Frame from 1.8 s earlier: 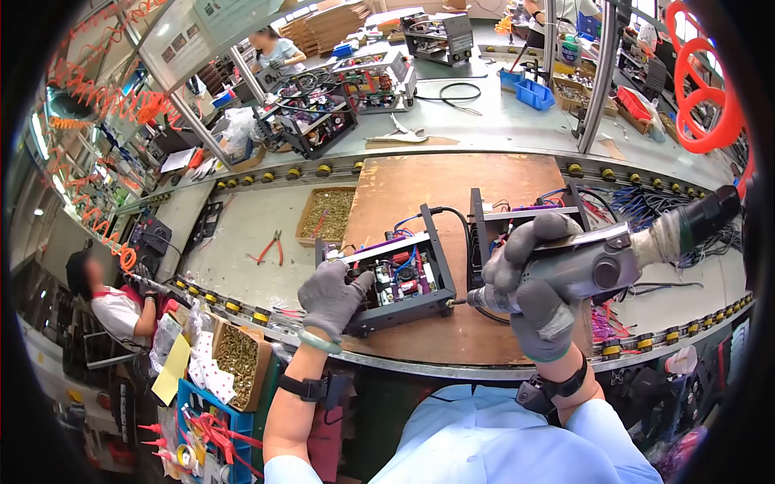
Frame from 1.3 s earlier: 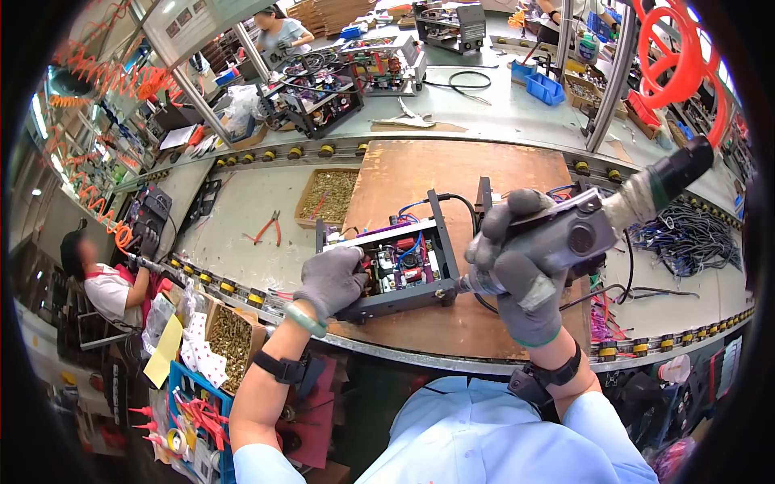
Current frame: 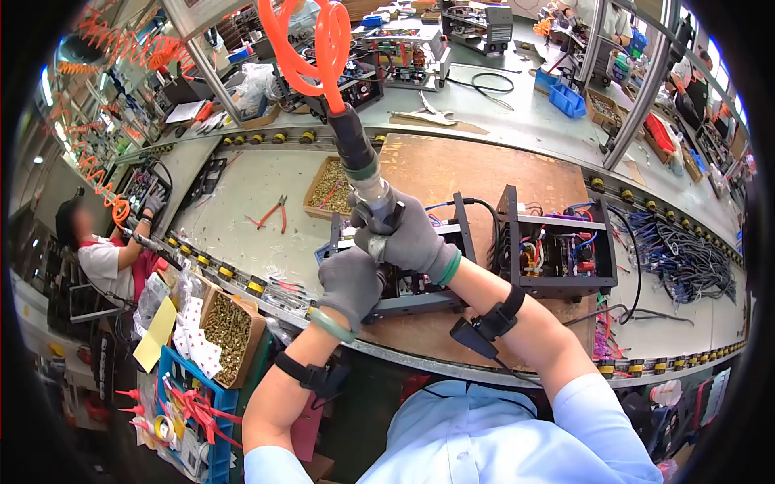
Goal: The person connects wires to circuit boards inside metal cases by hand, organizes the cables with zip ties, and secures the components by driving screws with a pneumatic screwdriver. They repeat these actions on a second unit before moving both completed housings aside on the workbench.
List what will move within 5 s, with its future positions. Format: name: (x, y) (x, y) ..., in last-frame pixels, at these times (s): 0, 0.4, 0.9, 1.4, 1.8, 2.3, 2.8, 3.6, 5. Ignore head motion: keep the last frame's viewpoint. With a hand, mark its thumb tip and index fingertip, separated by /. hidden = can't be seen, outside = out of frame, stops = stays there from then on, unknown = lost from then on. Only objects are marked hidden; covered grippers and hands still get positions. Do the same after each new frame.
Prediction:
silver pneumatic screwdriver: (373, 194) (582, 242) (628, 320) (615, 318) (602, 282) (631, 286) (607, 270) (515, 219) (530, 208)
left hand: (373, 272)/(361, 275) (341, 305)/(345, 286) (448, 311)/(471, 314) (442, 319)/(468, 329) (423, 307)/(454, 308) (382, 288)/(388, 277) (381, 286)/(378, 284) (372, 294)/(371, 296) (302, 254)/(311, 237)
right hand: (359, 238)/(351, 203) (478, 306)/(488, 202) (560, 341)/(587, 258) (564, 367)/(565, 285) (570, 285)/(579, 233) (607, 289)/(612, 233) (562, 282)/(573, 222) (451, 240)/(472, 197) (422, 278)/(427, 207)

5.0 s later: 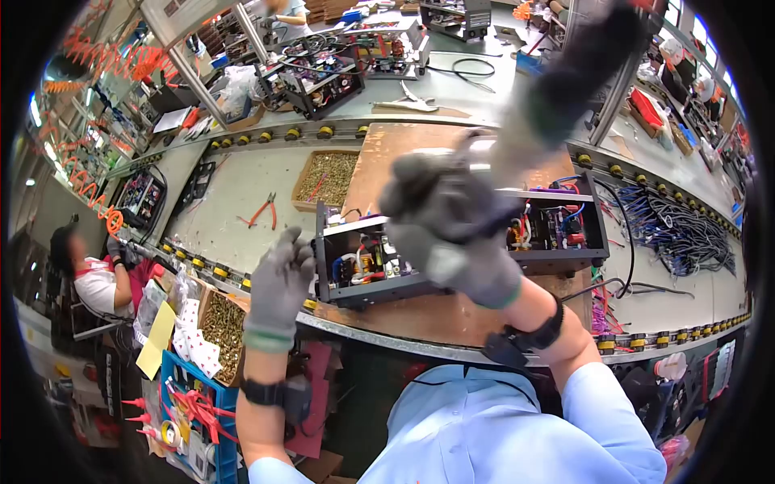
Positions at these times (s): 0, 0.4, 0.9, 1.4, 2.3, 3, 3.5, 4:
silver pneumatic screwdriver: (496, 169) (668, 298) (697, 309) (704, 293) (698, 285) (649, 217) (630, 201) (571, 151)
left hand: (288, 242)/(296, 226) (513, 291)/(526, 295) (572, 271)/(585, 281) (589, 263)/(598, 281) (538, 232)/(523, 226) (535, 230)/(523, 220) (537, 229)/(527, 221) (534, 223)/(525, 221)
right hand: (394, 247)/(394, 177) (643, 320)/(654, 242) (678, 305)/(688, 259) (691, 289)/(698, 252) (685, 276)/(686, 249) (615, 198)/(633, 186) (595, 188)/(613, 176) (550, 167)/(556, 152)

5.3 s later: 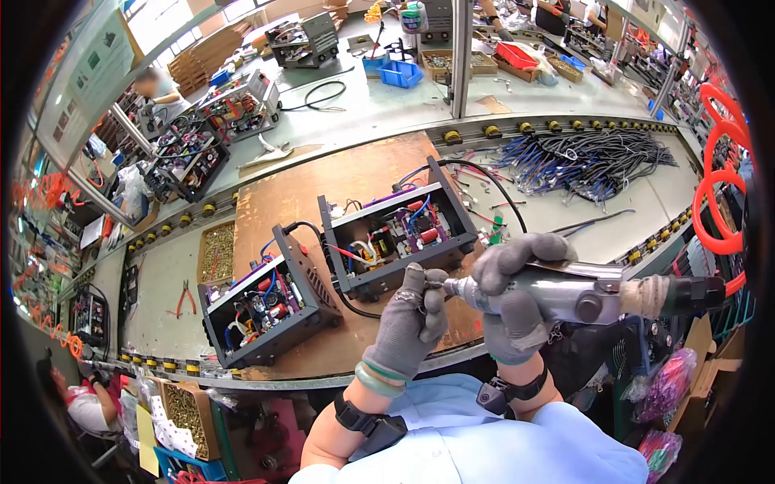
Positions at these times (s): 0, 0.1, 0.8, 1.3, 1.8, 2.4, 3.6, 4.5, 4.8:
silver pneumatic screwdriver: (575, 296) (571, 298) (593, 263) (578, 223) (500, 191) (505, 193) (405, 207) (493, 182) (496, 180)
left hand: (411, 269)/(443, 279) (410, 267)/(440, 277) (346, 261)/(332, 248) (363, 260)/(364, 264) (372, 262)/(369, 263) (376, 260)/(377, 264) (392, 247)/(383, 249) (406, 218)/(395, 199) (425, 214)/(402, 201)
right hand: (511, 313)/(545, 236) (505, 317)/(538, 238) (593, 260)/(599, 196) (551, 230)/(554, 177) (450, 202)/(466, 160) (452, 205)/(470, 161) (369, 234)/(367, 199) (495, 171)/(476, 156) (498, 177)/(478, 158)

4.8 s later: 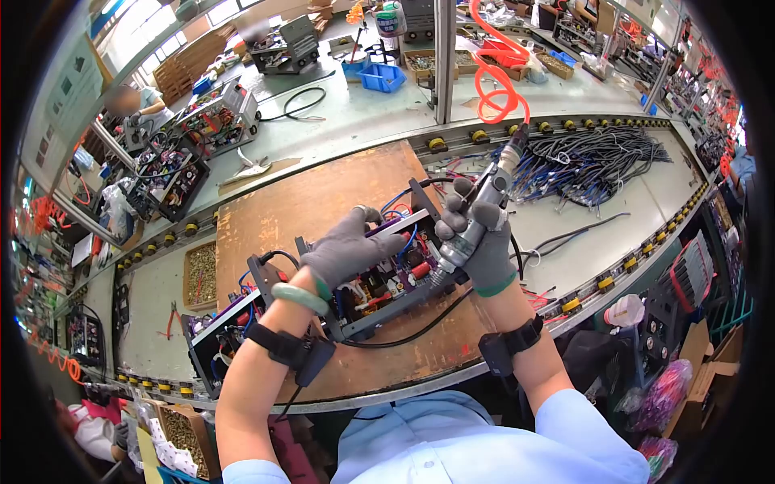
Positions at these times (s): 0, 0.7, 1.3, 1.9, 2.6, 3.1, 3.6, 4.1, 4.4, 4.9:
silver pneumatic screwdriver: (481, 208) (476, 212) (472, 220) (483, 225) (341, 249) (345, 225) (382, 336) (371, 368) (373, 372) (376, 364)
black metal case with circuit boards: (240, 332) (240, 332) (249, 335) (233, 340) (219, 274) (212, 284) (231, 354) stops
black metal case with circuit boards: (381, 269) (380, 265) (369, 278) (369, 278) (322, 199) (323, 215) (344, 280) stops
left hand: (403, 245)/(380, 228) (388, 247)/(374, 220) (247, 320)/(231, 304) (220, 337)/(206, 320) (214, 306)/(210, 285) (228, 304)/(219, 299) (182, 395)/(167, 384) (215, 337)/(212, 334) (227, 342)/(228, 335) (197, 344)/(203, 342)
right hand: (483, 206)/(461, 182) (474, 207)/(452, 181) (468, 215)/(447, 187) (480, 249)/(457, 222) (358, 244)/(345, 228) (360, 243)/(347, 221) (354, 368)/(355, 326) (348, 390)/(341, 361) (346, 389)/(344, 358) (347, 383)/(343, 357)

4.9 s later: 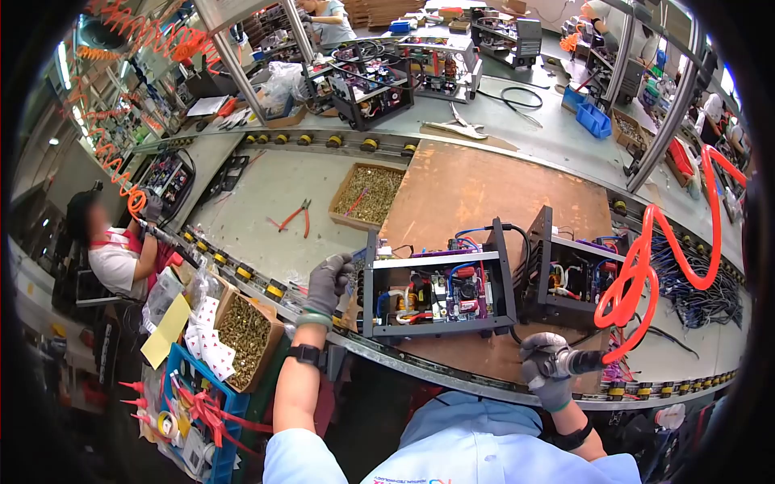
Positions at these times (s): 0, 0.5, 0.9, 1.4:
silver pneumatic screwdriver: (559, 362) (606, 263) (549, 260) (561, 285)
left hand: (341, 257)/(349, 259) (370, 311)/(386, 292) (365, 304)/(395, 302) (371, 299)/(398, 313)
right hand: (519, 370)/(532, 345) (554, 313)/(525, 182) (492, 296)/(475, 200) (485, 350)/(469, 250)

